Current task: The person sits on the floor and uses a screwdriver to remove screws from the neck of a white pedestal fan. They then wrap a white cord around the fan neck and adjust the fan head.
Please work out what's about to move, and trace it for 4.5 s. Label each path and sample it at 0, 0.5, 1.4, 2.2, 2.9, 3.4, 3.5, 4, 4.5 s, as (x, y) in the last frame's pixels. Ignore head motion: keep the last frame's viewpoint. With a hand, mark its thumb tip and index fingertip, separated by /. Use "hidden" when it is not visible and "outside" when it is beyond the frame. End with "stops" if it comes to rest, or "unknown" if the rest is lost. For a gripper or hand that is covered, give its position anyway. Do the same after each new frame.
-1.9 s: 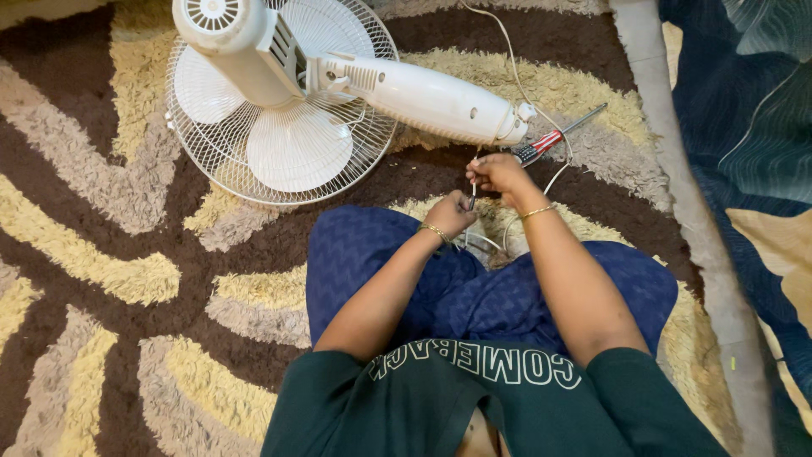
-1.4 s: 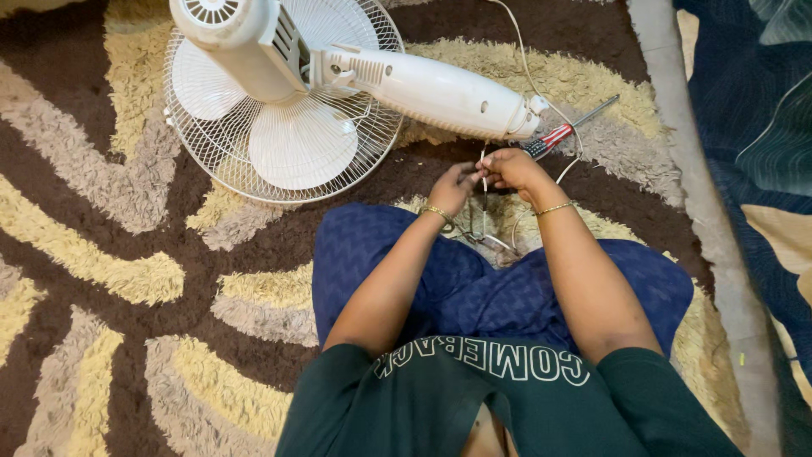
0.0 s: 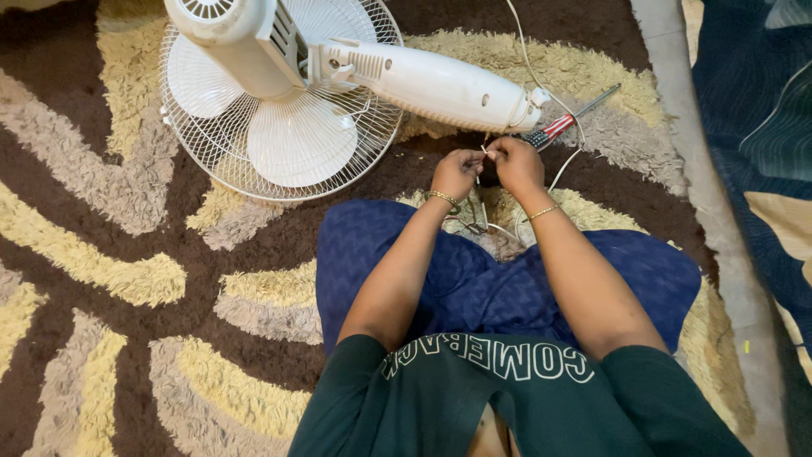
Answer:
white power cord: (483, 157) (483, 169) (477, 159) (477, 159) (482, 169) (506, 148) (506, 139) (507, 128) (500, 132)
left hand: (479, 167)/(483, 156) (481, 165)/(483, 158) (474, 158)/(472, 155) (473, 154)/(473, 157) (480, 164)/(479, 163) (468, 143)/(469, 139) (470, 147)/(469, 141) (480, 158)/(468, 146) (481, 158)/(474, 151)
right hand: (491, 154)/(493, 150) (498, 149)/(496, 147) (481, 156)/(484, 151) (481, 157)/(487, 151) (490, 165)/(494, 167) (511, 154)/(512, 152) (513, 143)/(515, 140) (515, 109)/(528, 105) (506, 122)/(515, 112)

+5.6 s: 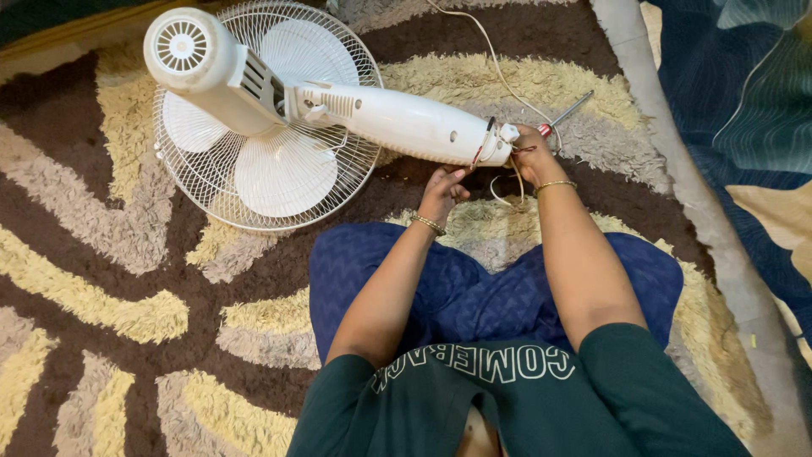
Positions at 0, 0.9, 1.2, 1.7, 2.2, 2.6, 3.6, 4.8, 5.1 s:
white power cord: (497, 155) (483, 151) (476, 161) (468, 166) (466, 171) (463, 169) (476, 161) (481, 145) (478, 157)
left hand: (459, 171)/(463, 168) (457, 176)/(465, 164) (447, 178)/(451, 172) (451, 181)/(453, 175) (437, 180)/(438, 174) (449, 179)/(454, 190) (466, 177)/(469, 168) (469, 180)/(458, 165) (461, 171)/(464, 166)
right hand: (503, 135)/(494, 130) (467, 166)/(468, 168) (446, 190)/(443, 187) (463, 183)/(458, 180) (453, 205)/(451, 202) (434, 233)/(442, 231) (484, 172)/(488, 162) (491, 119)/(489, 119) (487, 127)/(486, 124)

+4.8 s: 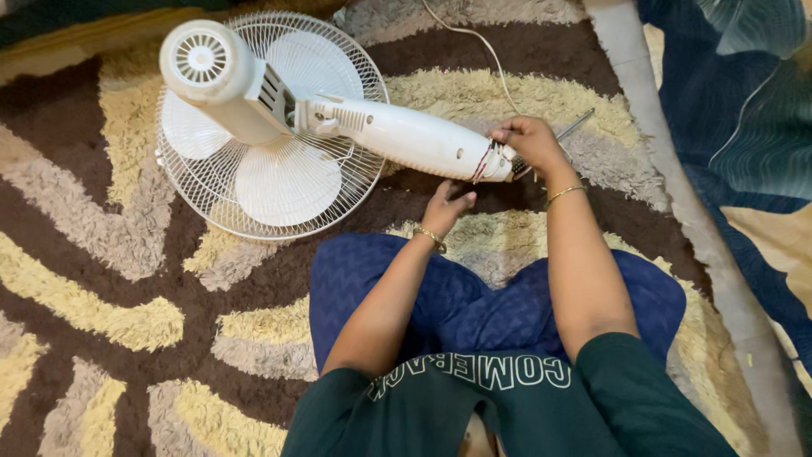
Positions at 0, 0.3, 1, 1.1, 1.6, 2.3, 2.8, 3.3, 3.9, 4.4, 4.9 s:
white pedestal fan: (312, 122) (304, 122) (311, 125) (312, 124) (310, 116) (306, 115) (306, 117) (300, 128) (295, 125) (290, 114) (307, 120)
white power cord: (485, 160) (482, 172) (483, 174) (485, 173) (474, 181) (480, 168) (482, 163) (477, 186) (475, 178) (461, 158) (486, 165)
left hand: (471, 194)/(461, 178) (464, 184)/(467, 180) (468, 183)/(463, 190) (471, 186)/(458, 194) (442, 170)/(439, 165) (433, 163)/(434, 159) (433, 167)/(435, 164) (422, 186)/(421, 172) (422, 186)/(423, 175) (431, 175)/(421, 163) (456, 182)/(440, 160)
right hand: (495, 135)/(493, 134) (491, 142)/(490, 140) (457, 192)/(454, 189) (453, 199)/(454, 189) (456, 216)/(465, 213) (492, 176)/(497, 171) (473, 186)/(462, 187) (496, 174)/(495, 160) (475, 176)/(468, 164) (447, 236)/(444, 232) (501, 188)/(503, 186)

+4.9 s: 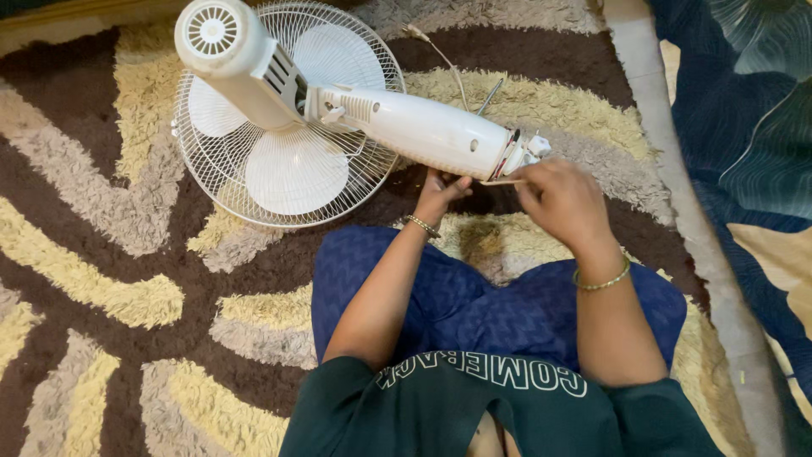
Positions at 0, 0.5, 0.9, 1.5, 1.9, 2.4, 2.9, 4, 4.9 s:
white power cord: (502, 163) (497, 166) (487, 176) (498, 171) (494, 175) (495, 175) (497, 171) (499, 167) (504, 171)
left hand: (467, 180)/(453, 158) (463, 187)/(454, 167) (445, 193)/(444, 174) (463, 185)/(448, 162) (459, 186)/(448, 162) (464, 185)/(454, 163) (463, 184)/(465, 185) (476, 187)/(467, 167) (466, 191)/(464, 176)
right hand: (516, 187)/(518, 185) (516, 145)/(515, 131) (487, 167)/(479, 165) (452, 217)/(472, 204) (454, 239)/(479, 226) (452, 249)/(480, 218) (455, 242)/(458, 229) (522, 211)/(515, 184) (623, 151)/(623, 144)

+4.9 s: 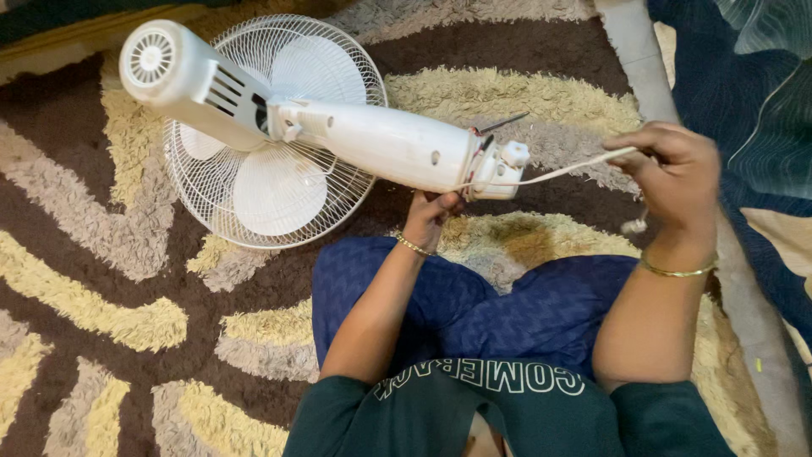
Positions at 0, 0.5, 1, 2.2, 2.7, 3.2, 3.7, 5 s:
white pedestal fan: (289, 126) (298, 133) (300, 132) stops
left hand: (454, 196)/(453, 179) (465, 201)/(458, 185) (464, 198)/(458, 184) (468, 196)/(459, 176) (469, 196)/(468, 188) (471, 199)/(470, 190) (472, 196)/(459, 183) (474, 196)/(472, 191)
right hand: (612, 150)/(612, 142) (549, 104)/(541, 106) (491, 153)/(487, 156) (499, 151)/(496, 162) (464, 220)/(467, 217) (489, 230)/(495, 229) (530, 172)/(545, 167) (544, 171)/(547, 167)

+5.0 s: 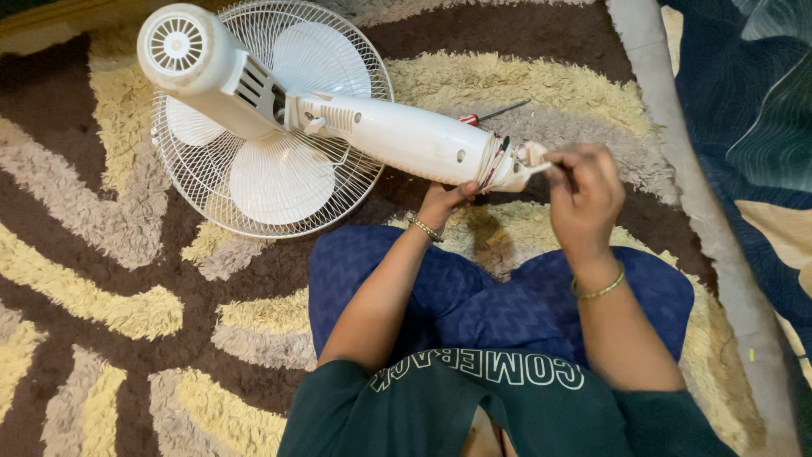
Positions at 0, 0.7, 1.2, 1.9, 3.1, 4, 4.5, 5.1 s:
white power cord: (492, 165) (490, 163) (488, 160) (491, 160) (478, 160) (461, 158) (470, 150) (475, 147)
screwdriver with flag-patterned handle: (477, 119) (477, 119) (477, 119) (477, 119) (477, 119) (491, 112) (455, 222) (232, 300)
left hand: (474, 184)/(471, 179) (473, 185)/(469, 180) (469, 183)/(461, 167) (469, 188)/(460, 167) (455, 190)/(446, 160) (486, 136)/(467, 119) (445, 209)/(464, 225) (258, 259)/(266, 257)
right hand: (547, 159)/(550, 156) (558, 179)/(561, 173) (542, 186)/(541, 174) (548, 119)/(550, 114) (493, 169)/(499, 150) (484, 149)/(496, 137) (497, 138)/(502, 129) (504, 134)/(506, 122)

